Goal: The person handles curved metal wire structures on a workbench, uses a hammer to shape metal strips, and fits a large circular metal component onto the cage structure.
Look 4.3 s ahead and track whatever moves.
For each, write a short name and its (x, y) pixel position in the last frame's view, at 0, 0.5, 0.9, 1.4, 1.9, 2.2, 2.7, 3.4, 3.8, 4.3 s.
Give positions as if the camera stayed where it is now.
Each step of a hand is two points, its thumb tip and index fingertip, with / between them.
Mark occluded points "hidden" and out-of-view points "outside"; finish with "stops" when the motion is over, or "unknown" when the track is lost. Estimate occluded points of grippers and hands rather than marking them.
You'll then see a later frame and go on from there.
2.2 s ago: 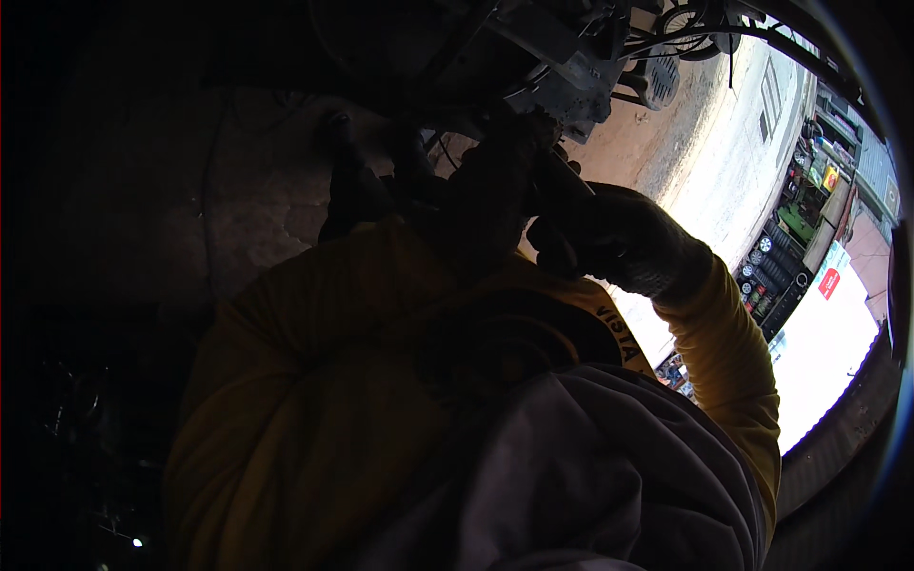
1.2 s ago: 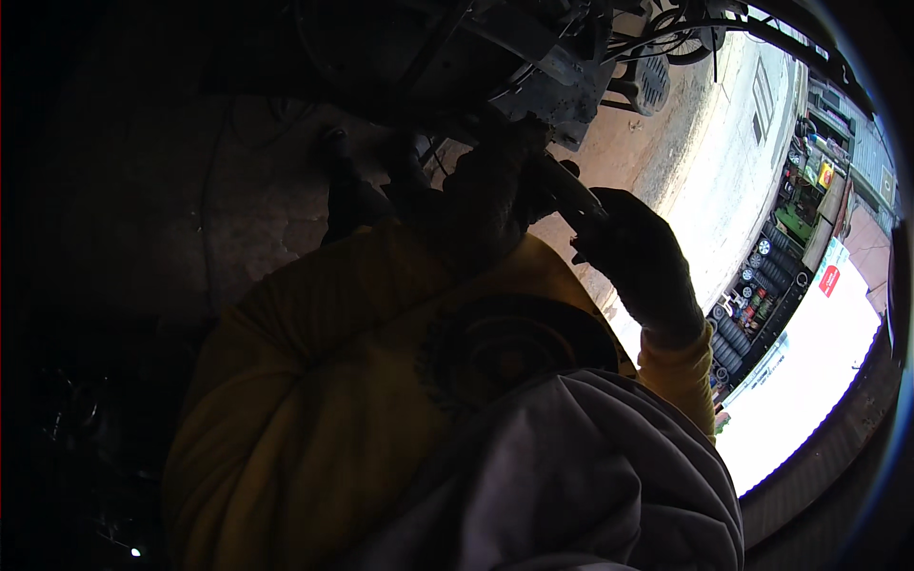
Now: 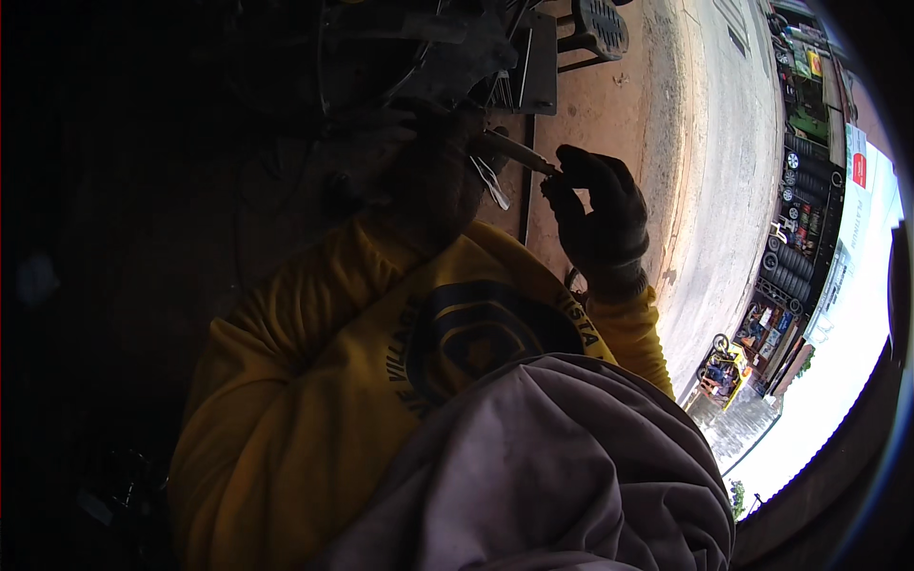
locking pliers: (511, 150) (507, 154) (489, 146) (471, 132) (455, 131) (459, 139) (481, 153) (464, 126) (463, 129) (465, 134)
left hand: (472, 147)/(476, 113) (473, 115)/(482, 118) (467, 104)/(488, 116) (457, 108)/(483, 113) (440, 107)/(469, 113) (442, 105)/(474, 107) (445, 96)/(472, 104) (453, 109)/(464, 94) (437, 101)/(485, 116) (445, 97)/(477, 118)
right hand: (564, 166)/(572, 151) (544, 192)/(553, 183) (538, 137)/(471, 140) (507, 136)/(469, 137) (495, 191)/(456, 164) (485, 201)/(466, 192) (504, 204)/(484, 180) (510, 159)/(457, 146) (504, 172)/(470, 157) (505, 187)/(467, 163)

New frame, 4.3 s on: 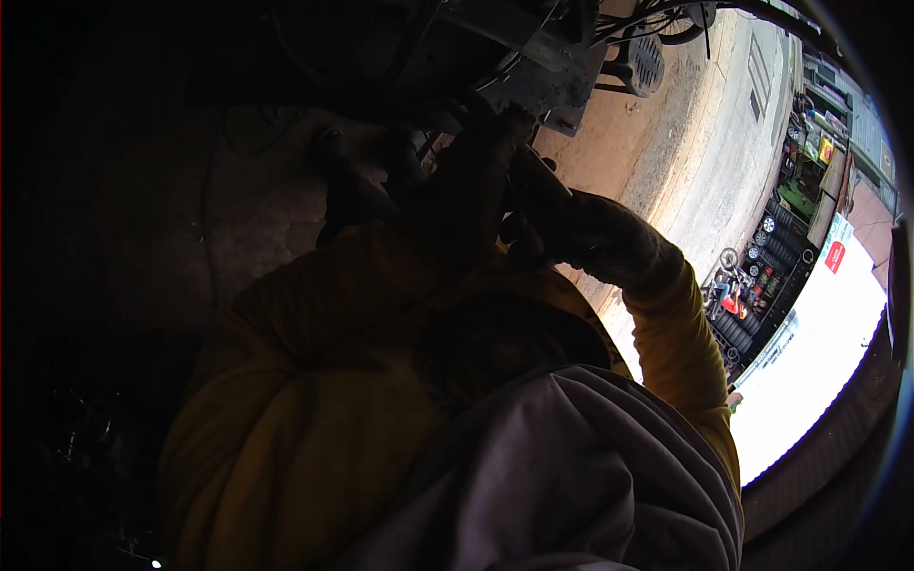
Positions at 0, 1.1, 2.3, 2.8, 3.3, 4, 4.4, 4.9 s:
locking pliers: (537, 181) (534, 181) (523, 164) (529, 169) stops
left hand: (525, 130)/(538, 154) (514, 164)/(517, 140) (515, 132)/(525, 143) (467, 200)/(468, 171) (322, 107)/(340, 55) (282, 100)/(317, 31) (295, 99)/(337, 40) (330, 124)/(374, 66)
right hand: (549, 240)/(514, 198) (536, 256)/(511, 216) (513, 210)/(517, 230) (602, 173)/(575, 149) (467, 256)/(462, 251) (422, 299)/(415, 301) (447, 278)/(437, 276) (420, 231)/(412, 232)

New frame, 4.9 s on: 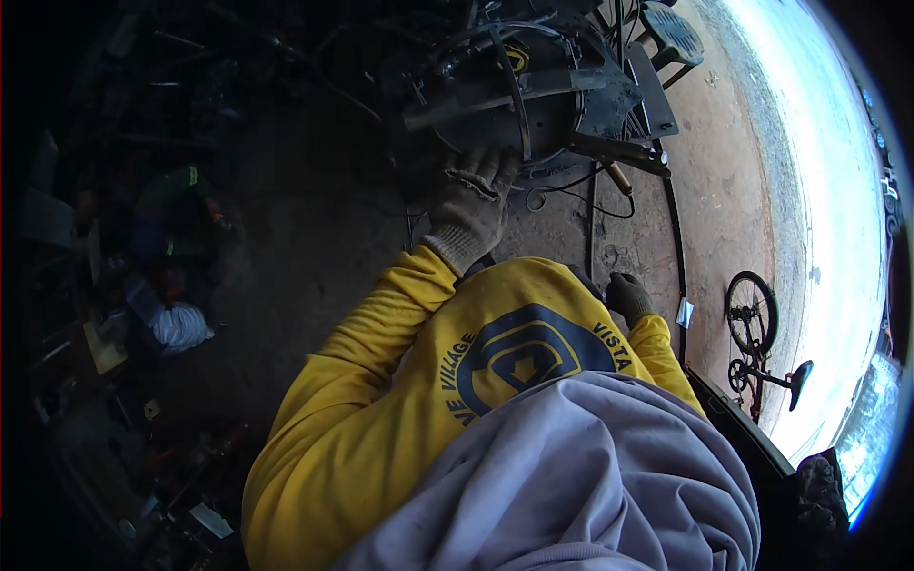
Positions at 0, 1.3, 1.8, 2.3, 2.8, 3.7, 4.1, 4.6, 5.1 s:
steel hammer with yellow handle: hidden hidden (556, 80) (672, 241) (525, 202) (525, 205) (517, 201) (515, 202) (527, 234)
left hand: (504, 197)/(510, 149) outside outside (483, 220)/(517, 201) (449, 192)/(479, 149) (451, 201)/(479, 156) (453, 197)/(478, 155) (453, 197)/(478, 154) (450, 199)/(468, 169)
right hand: (611, 271)/(606, 276) (609, 288)/(601, 294) (637, 207)/(586, 196) (640, 232)/(656, 208) (506, 214)/(524, 202) (507, 210)/(521, 198) (504, 211)/(515, 201) (501, 212)/(515, 208) (513, 247)/(524, 225)

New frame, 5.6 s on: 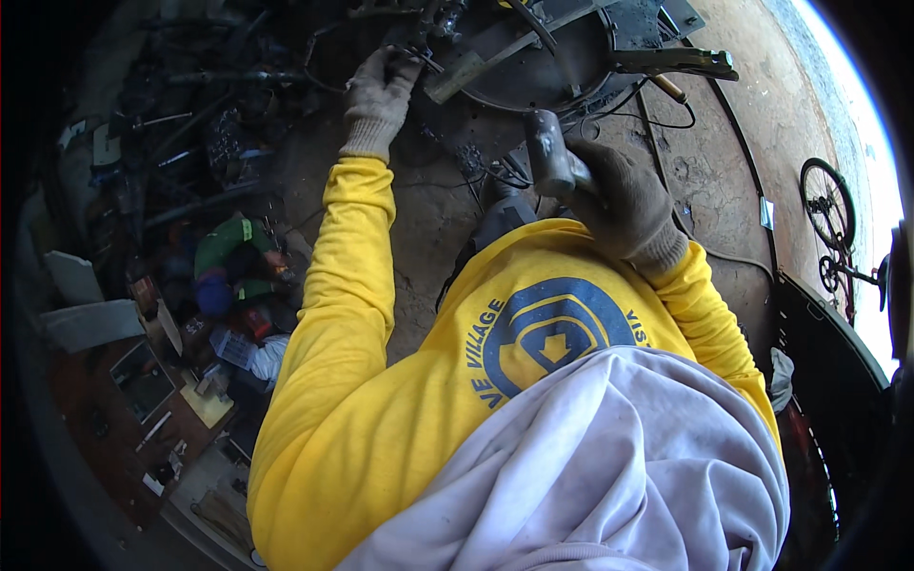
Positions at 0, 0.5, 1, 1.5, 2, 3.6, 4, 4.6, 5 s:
steel hammer with yellow handle: (563, 163) (527, 162) (502, 185) (527, 150) (516, 169) (515, 160) (526, 151) (535, 132) (533, 130)
left hand: (396, 56)/(389, 50) (462, 65)/(443, 47) (460, 65)/(440, 44) (441, 65)/(445, 43) (473, 65)/(451, 47) (472, 67)/(444, 53) (475, 68)/(445, 54) (472, 66)/(443, 54) (460, 70)/(442, 53)
right hand: (568, 191)/(572, 149) (545, 196)/(555, 176) (526, 196)/(542, 176) (541, 183)/(560, 166) (528, 199)/(544, 180) (520, 189)/(541, 178) (523, 184)/(545, 181) (525, 169)/(539, 169) (527, 162)/(538, 166)

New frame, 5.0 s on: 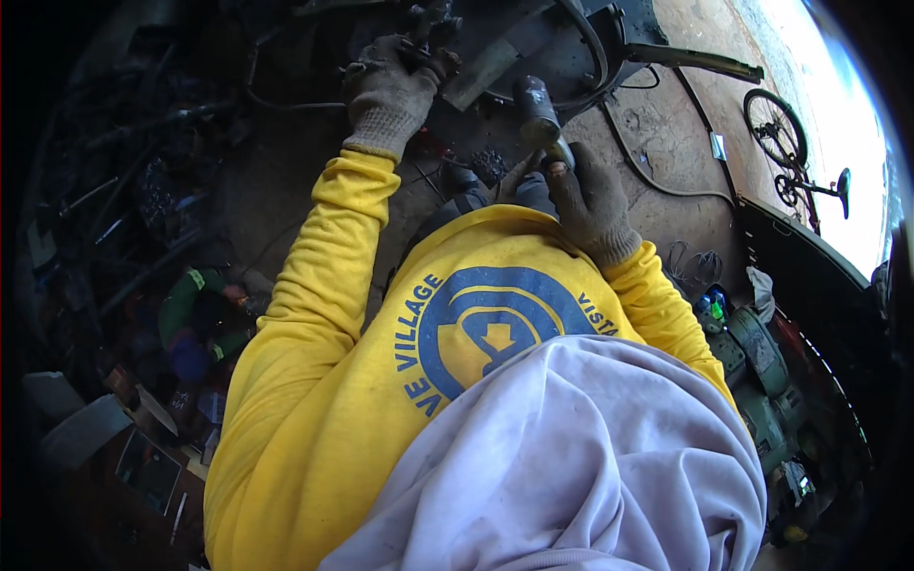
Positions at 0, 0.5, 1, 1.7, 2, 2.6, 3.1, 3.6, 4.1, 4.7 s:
steel hammer with yellow handle: (544, 126) (564, 105) (557, 112) (557, 150) (550, 142) (540, 139) (583, 142) (622, 180) (619, 158) (596, 144)
left hand: (432, 63)/(406, 46) (439, 62)/(404, 48) (453, 59)/(402, 43) (449, 58)/(400, 43) (447, 58)/(400, 41) (455, 57)/(404, 43) (437, 55)/(401, 37) (442, 48)/(390, 31) (435, 59)/(380, 34) (457, 89)/(405, 67)
right hand: (550, 163)/(551, 162) (565, 144)/(559, 165) (564, 154)/(557, 170) (563, 182)/(562, 185) (557, 178)/(558, 179) (550, 169)/(555, 173) (583, 182)/(573, 185) (615, 215)/(602, 211) (622, 195)/(615, 192) (596, 189)/(597, 180)

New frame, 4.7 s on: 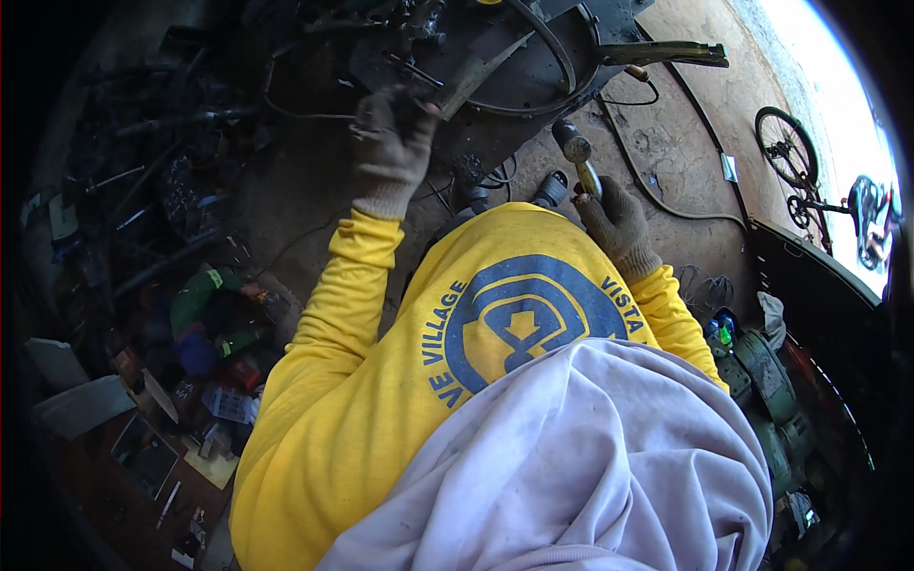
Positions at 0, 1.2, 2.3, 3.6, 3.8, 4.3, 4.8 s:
steel hammer with yellow handle: (580, 154) (598, 163) hidden hidden hidden hidden hidden
left hand: (442, 102)/(398, 83) (402, 75)/(376, 63) (355, 60)/(344, 42) (514, 140)/(515, 59) (496, 34)/outside unknown
right hand: (578, 197)/(583, 190) (581, 211)/(590, 199) (554, 204)/(555, 183) (571, 155)/(534, 81) (489, 132)/outside (793, 271)/(734, 54) (760, 183)/(722, 135)

